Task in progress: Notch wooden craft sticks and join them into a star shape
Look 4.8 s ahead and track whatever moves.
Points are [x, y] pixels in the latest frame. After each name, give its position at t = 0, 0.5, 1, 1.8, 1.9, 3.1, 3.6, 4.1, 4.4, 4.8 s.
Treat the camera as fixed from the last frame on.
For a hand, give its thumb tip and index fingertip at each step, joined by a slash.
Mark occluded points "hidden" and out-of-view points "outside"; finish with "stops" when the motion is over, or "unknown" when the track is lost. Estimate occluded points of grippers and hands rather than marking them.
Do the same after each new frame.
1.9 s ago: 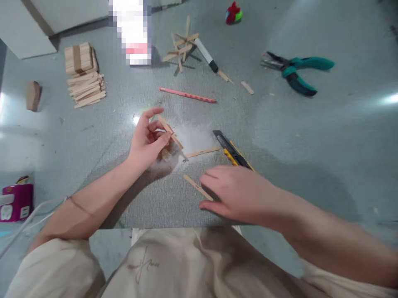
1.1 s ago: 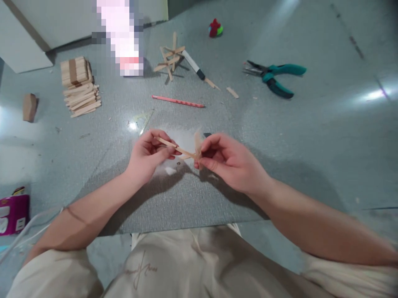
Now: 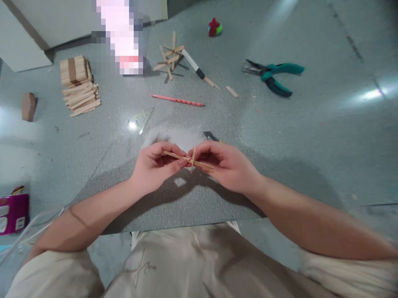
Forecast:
notched wooden craft stick: [188, 161] [185, 160] [193, 177] [190, 179] [190, 180] [188, 176] [184, 168] [182, 162] [181, 160] [183, 162]
notched wooden craft stick: [193, 158] [190, 166] [197, 181] [195, 184] [194, 185] [191, 189] [189, 181] [183, 175] [189, 173] [193, 177]
notched wooden craft stick: [196, 156] [196, 157] [197, 176] [197, 180] [197, 181] [194, 180] [206, 172] [214, 176] [209, 178] [205, 183]
left hand: [188, 165]/[181, 159] [182, 159]/[181, 152] [191, 173]/[192, 165] [190, 174]/[200, 160] [191, 175]/[202, 159] [190, 172]/[203, 149] [178, 184]/[196, 164] [183, 183]/[189, 159] [184, 179]/[185, 154] [186, 181]/[189, 158]
right hand: [193, 164]/[194, 163] [202, 151]/[202, 157] [202, 166]/[203, 173] [202, 173]/[202, 179] [202, 174]/[201, 180] [197, 177]/[197, 180] [209, 170]/[208, 172] [223, 175]/[222, 175] [216, 180]/[219, 178] [209, 180]/[213, 182]

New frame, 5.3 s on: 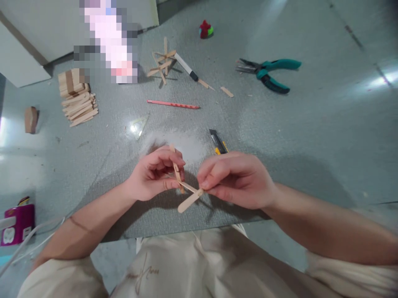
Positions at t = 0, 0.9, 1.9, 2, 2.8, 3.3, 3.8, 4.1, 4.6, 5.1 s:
notched wooden craft stick: [177, 171] [172, 168] [172, 180] [173, 181] [180, 213] [178, 196] [180, 174] [182, 174] [185, 172] [184, 177]
notched wooden craft stick: [187, 186] [186, 188] [183, 200] hidden hidden hidden [187, 190] [192, 187] [193, 188] [196, 196]
notched wooden craft stick: [199, 194] [193, 190] [187, 200] [187, 201] [182, 221] [181, 205] [186, 186] [189, 185] [191, 185] [192, 193]
left hand: [181, 191]/[183, 168] [191, 212]/[188, 196] [191, 212]/[179, 202] [191, 213]/[179, 202] [187, 231]/[175, 218] [189, 220]/[185, 210] [191, 203]/[197, 181] [189, 202]/[197, 180] [192, 198]/[187, 190] [191, 206]/[190, 201]
right hand: [204, 191]/[208, 195] [203, 186]/[203, 191] [198, 193]/[196, 203] [196, 193]/[194, 203] [195, 211]/[188, 221] [193, 197]/[188, 207] [194, 182]/[195, 188] [197, 179]/[197, 184] [199, 181]/[197, 188] [198, 193]/[196, 195]

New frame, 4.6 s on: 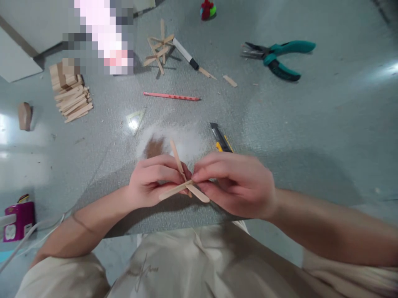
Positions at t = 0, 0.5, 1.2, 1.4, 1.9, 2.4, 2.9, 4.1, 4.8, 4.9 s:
notched wooden craft stick: [182, 170] [180, 175] [184, 174] [185, 176] [184, 180] [184, 181] [187, 182] [191, 180] [189, 182] [191, 189]
notched wooden craft stick: [190, 186] [193, 195] [192, 190] [192, 190] [190, 192] [191, 193] [194, 190] [197, 194] [195, 201] [196, 208]
notched wooden craft stick: [188, 184] [189, 191] [189, 188] [188, 190] [187, 191] [187, 191] [190, 188] [191, 190] [188, 195] [188, 199]
left hand: [189, 197]/[184, 189] [187, 206]/[186, 200] [191, 202]/[183, 161] [189, 201]/[183, 159] [189, 205]/[185, 156] [190, 204]/[183, 149] [192, 212]/[187, 149] [191, 205]/[203, 168] [189, 234]/[196, 187] [189, 218]/[201, 196]
right hand: [196, 179]/[194, 187] [195, 192]/[192, 194] [195, 187]/[191, 187] [196, 188]/[191, 189] [195, 190]/[190, 190] [195, 189]/[191, 193] [196, 191]/[197, 193] [198, 189]/[197, 199] [198, 192]/[197, 203] [198, 197]/[196, 206]

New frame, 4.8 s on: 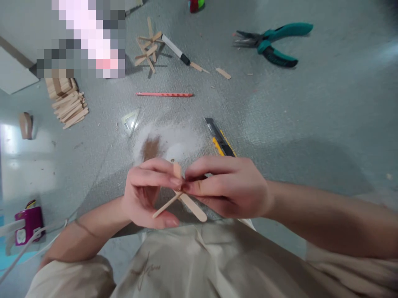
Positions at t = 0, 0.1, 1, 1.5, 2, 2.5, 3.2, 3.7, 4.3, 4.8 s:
notched wooden craft stick: [178, 181] [181, 189] [179, 163] [179, 159] [178, 159] [179, 161] [179, 161] [182, 159] [180, 161] [180, 164]
notched wooden craft stick: [186, 199] [187, 207] [183, 177] [182, 170] [182, 171] [183, 170] [185, 172] [188, 170] [184, 172] [184, 173]
notched wooden craft stick: [180, 194] [180, 198] [181, 171] [180, 166] [180, 166] [180, 167] [183, 168] [184, 166] [183, 168] [184, 170]
left hand: [181, 233]/[182, 186] [182, 217]/[187, 195] [177, 181]/[184, 150] [176, 172]/[180, 146] [175, 172]/[179, 147] [179, 172]/[177, 149] [171, 177]/[176, 152] [177, 175]/[181, 156] [178, 173]/[181, 153] [181, 175]/[181, 154]
right hand: [191, 191]/[189, 202] [190, 195]/[189, 205] [188, 170]/[186, 177] [187, 169]/[186, 173] [185, 168]/[184, 174] [187, 168]/[185, 174] [190, 168]/[193, 175] [190, 167]/[193, 170] [193, 169]/[195, 177] [189, 170]/[200, 183]

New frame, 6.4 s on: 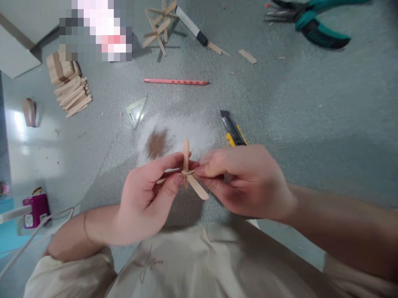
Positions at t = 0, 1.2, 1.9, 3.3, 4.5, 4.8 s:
notched wooden craft stick: [186, 165] [185, 163] [186, 164] [187, 161] [185, 187] [184, 194]
notched wooden craft stick: [192, 180] [190, 175] [195, 177] [193, 172] [190, 172] [190, 175]
notched wooden craft stick: [190, 172] [202, 171] [205, 165] [201, 162] [203, 187] [204, 190]
left hand: [180, 176]/[193, 157] [183, 176]/[180, 139] [182, 180]/[208, 176] [189, 179]/[204, 171] [184, 189]/[190, 189] [183, 198]/[181, 198]
right hand: [195, 176]/[211, 189] [198, 179]/[200, 175] [198, 164]/[199, 169] [195, 162]/[200, 166] [211, 187]/[204, 200] [212, 187]/[208, 208]

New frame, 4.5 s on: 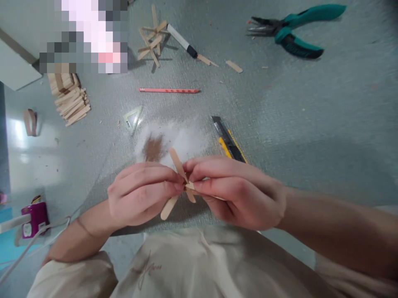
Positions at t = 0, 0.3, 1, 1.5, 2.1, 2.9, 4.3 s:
notched wooden craft stick: [178, 190] [178, 196] [177, 183] [182, 181] [180, 168] [180, 167] [182, 185]
notched wooden craft stick: [195, 190] [196, 192] [195, 186] [196, 176] [192, 163] [191, 161] [185, 183]
left hand: [178, 192]/[182, 192] [177, 200]/[175, 200] [180, 196]/[179, 202] [184, 187]/[189, 180] [185, 179]/[172, 151] [183, 180]/[169, 141] [187, 190]/[186, 176]
right hand: [203, 190]/[196, 202] [203, 190]/[199, 209] [194, 185]/[195, 195] [193, 175]/[193, 183] [190, 166]/[193, 166] [189, 164]/[193, 160] [192, 191]/[188, 192]

